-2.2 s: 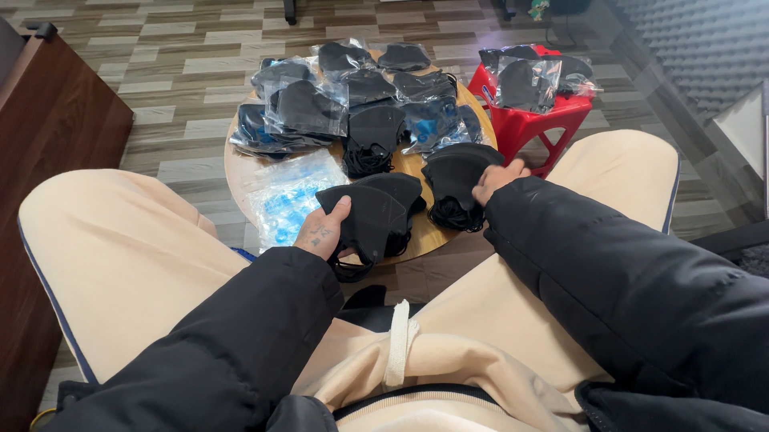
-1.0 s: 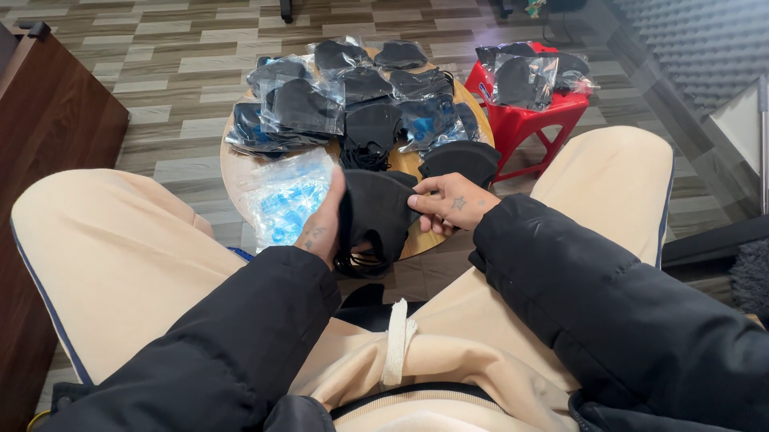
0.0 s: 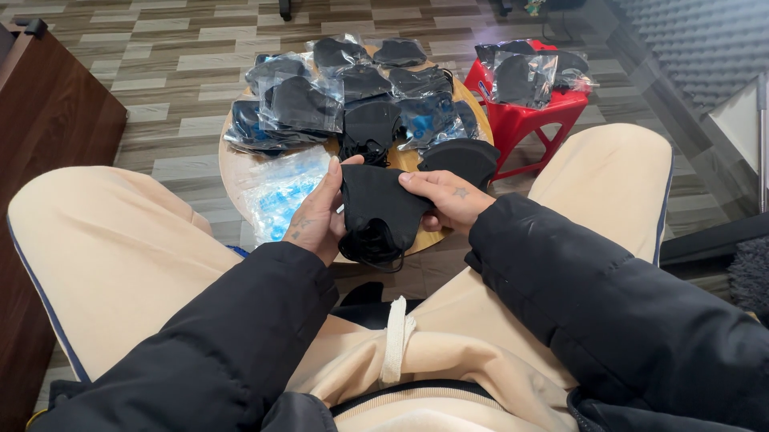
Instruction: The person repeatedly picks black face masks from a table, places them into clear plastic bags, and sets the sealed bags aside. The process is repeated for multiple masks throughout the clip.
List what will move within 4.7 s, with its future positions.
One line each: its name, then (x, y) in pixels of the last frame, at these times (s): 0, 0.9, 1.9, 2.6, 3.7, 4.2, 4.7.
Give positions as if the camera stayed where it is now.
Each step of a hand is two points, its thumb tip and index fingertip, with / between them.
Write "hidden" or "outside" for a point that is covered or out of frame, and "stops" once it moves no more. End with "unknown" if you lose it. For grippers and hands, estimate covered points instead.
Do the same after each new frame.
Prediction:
stack of black face masks: (380, 210) (363, 211) (363, 211) (357, 218) (382, 210) (381, 213) (360, 213)
black face mask: hidden (453, 170) (453, 172) (380, 203) hidden hidden hidden
left hand: (336, 163)/(359, 157) (347, 191)/(336, 198) (353, 191)/(339, 197) (353, 182)/(345, 189) (333, 159)/(358, 154) (345, 161)/(371, 167) (345, 191)/(335, 199)
right hand: (399, 178)/(393, 195) (459, 183)/(464, 162) (466, 179)/(478, 179) (411, 184)/(407, 178) (400, 180)/(399, 198) (396, 178)/(397, 197) (454, 175)/(459, 165)

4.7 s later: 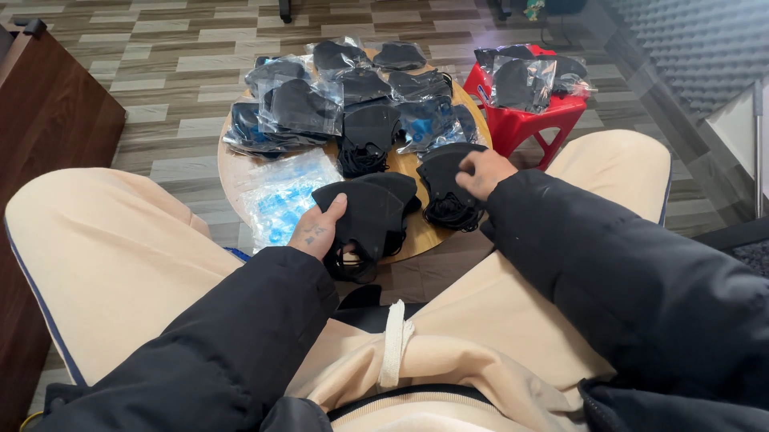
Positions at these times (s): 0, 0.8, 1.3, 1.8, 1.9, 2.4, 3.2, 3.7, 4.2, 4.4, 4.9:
stack of black face masks: (362, 215) (366, 213) (365, 214) (352, 215) (355, 217) (371, 217) (378, 212) (376, 212) (357, 207) stops
black face mask: (452, 173) (454, 177) (455, 172) (405, 191) (382, 205) (376, 208) hidden hidden hidden hidden hidden
left hand: (346, 193)/(336, 201) (355, 192)/(341, 198) (353, 192)/(341, 197) (344, 185)/(336, 193) (357, 181)/(350, 190) (345, 159)/(360, 184) (331, 163)/(360, 160) (369, 189)/(367, 195) (338, 191)/(325, 195) (339, 192)/(327, 195) (341, 197)/(328, 198)
right hand: (456, 177)/(460, 167) (460, 195)/(462, 184) (483, 158)/(490, 149) (435, 169)/(434, 160) (418, 188)/(414, 182) (410, 199)/(411, 200) (400, 182)/(396, 200) (406, 182)/(409, 196) (456, 195)/(460, 174) (457, 202)/(461, 187) (463, 194)/(467, 185)

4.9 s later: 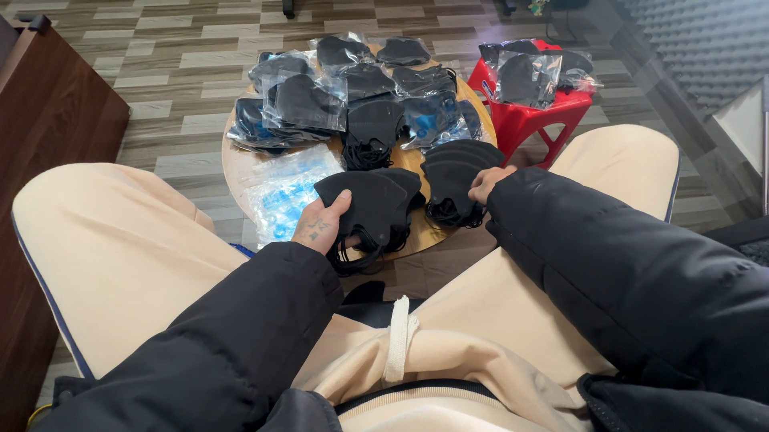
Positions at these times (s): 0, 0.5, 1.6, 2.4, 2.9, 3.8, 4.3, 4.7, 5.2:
stack of black face masks: (365, 206) (366, 205) (379, 214) (394, 211) (393, 208) (371, 210) (369, 208) (357, 202) (370, 216)
black face mask: (454, 176) (459, 167) (385, 203) hidden hidden hidden hidden hidden hidden
black face mask: hidden hidden hidden hidden hidden (455, 176) (455, 173) (459, 168) (379, 201)
left hand: (346, 194)/(333, 196) (348, 189)/(336, 192) (357, 151)/(368, 181) (347, 160)/(372, 155) (372, 172)/(384, 180) (369, 190)/(350, 197) (351, 191)/(335, 197) (341, 187)/(330, 193) (374, 183)/(357, 183)
right hand: (468, 192)/(472, 183) (491, 153)/(494, 140) (417, 192)/(417, 196) (410, 176)/(404, 196) (408, 174)/(408, 192) (456, 201)/(466, 186) (474, 169)/(482, 168) (487, 155)/(486, 141) (412, 194)/(411, 183)

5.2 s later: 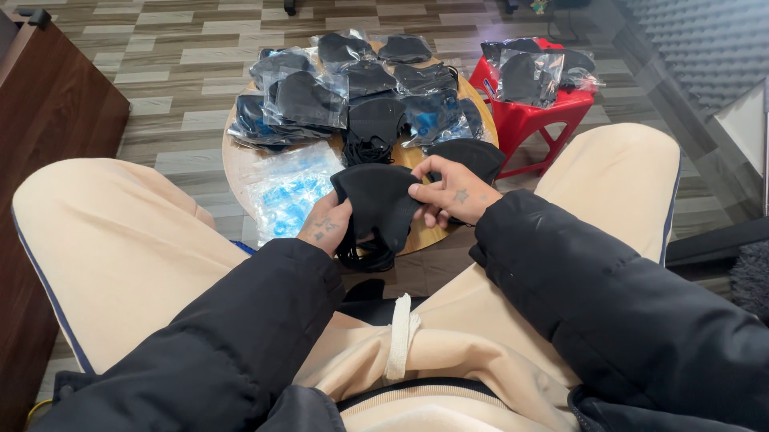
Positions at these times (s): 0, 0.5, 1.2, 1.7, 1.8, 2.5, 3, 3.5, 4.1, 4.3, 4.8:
stack of black face masks: (369, 214) (379, 210) (389, 205) (395, 205) (397, 187) (404, 181) (403, 181) (403, 182) (398, 183) (396, 189) (416, 84)
clear plastic bag: (292, 192) (292, 192) (292, 192) (292, 192) (292, 192) (292, 192) (292, 192) (298, 191) (297, 189) (299, 186) (319, 175)
left hand: (374, 181)/(357, 181) (375, 171)/(366, 179) (346, 156)/(370, 151) (373, 187)/(369, 184) (369, 183)/(365, 182) (290, 201)/(275, 205) (280, 219)/(270, 212) (261, 201)/(248, 195) (290, 181)/(283, 189) (279, 171)/(275, 170) (321, 155)/(321, 148)
right hand: (411, 192)/(410, 182) (414, 194)/(414, 197) (405, 172)/(402, 193) (405, 169)/(404, 181) (406, 153)/(403, 166) (406, 169)/(409, 167) (404, 170)/(407, 168) (404, 170)/(408, 168) (398, 175)/(400, 169) (398, 179)/(398, 167) (424, 78)/(415, 62)

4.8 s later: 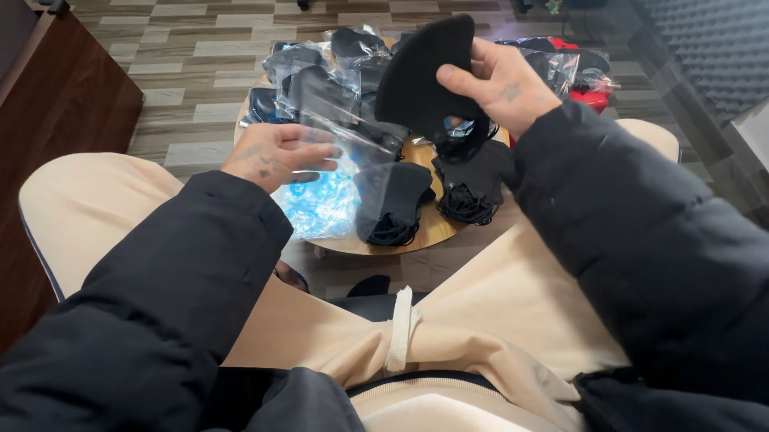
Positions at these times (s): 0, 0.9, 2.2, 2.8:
stack of black face masks: (430, 82) (413, 162) (394, 171) (381, 133)
clear plastic bag: (340, 166) (385, 169) (397, 170) (374, 127)
left hand: (334, 149)/(334, 143) (379, 161)/(374, 145) (389, 171)/(378, 168) (374, 133)/(366, 139)
right hand: (439, 75)/(430, 59) (410, 162)/(412, 157) (400, 166)/(413, 169) (396, 159)/(392, 168)

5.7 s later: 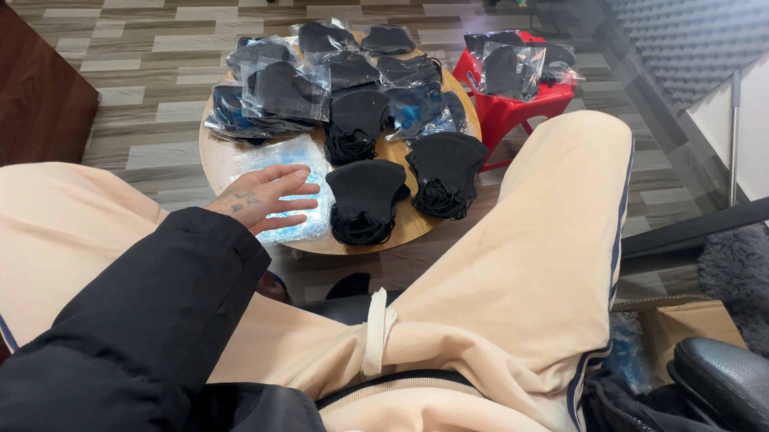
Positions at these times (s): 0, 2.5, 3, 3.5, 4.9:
left hand: (309, 171)/(308, 172) (316, 195)/(312, 195) (317, 196)/(312, 196) (312, 196)/(310, 197) (319, 208)/(316, 206)

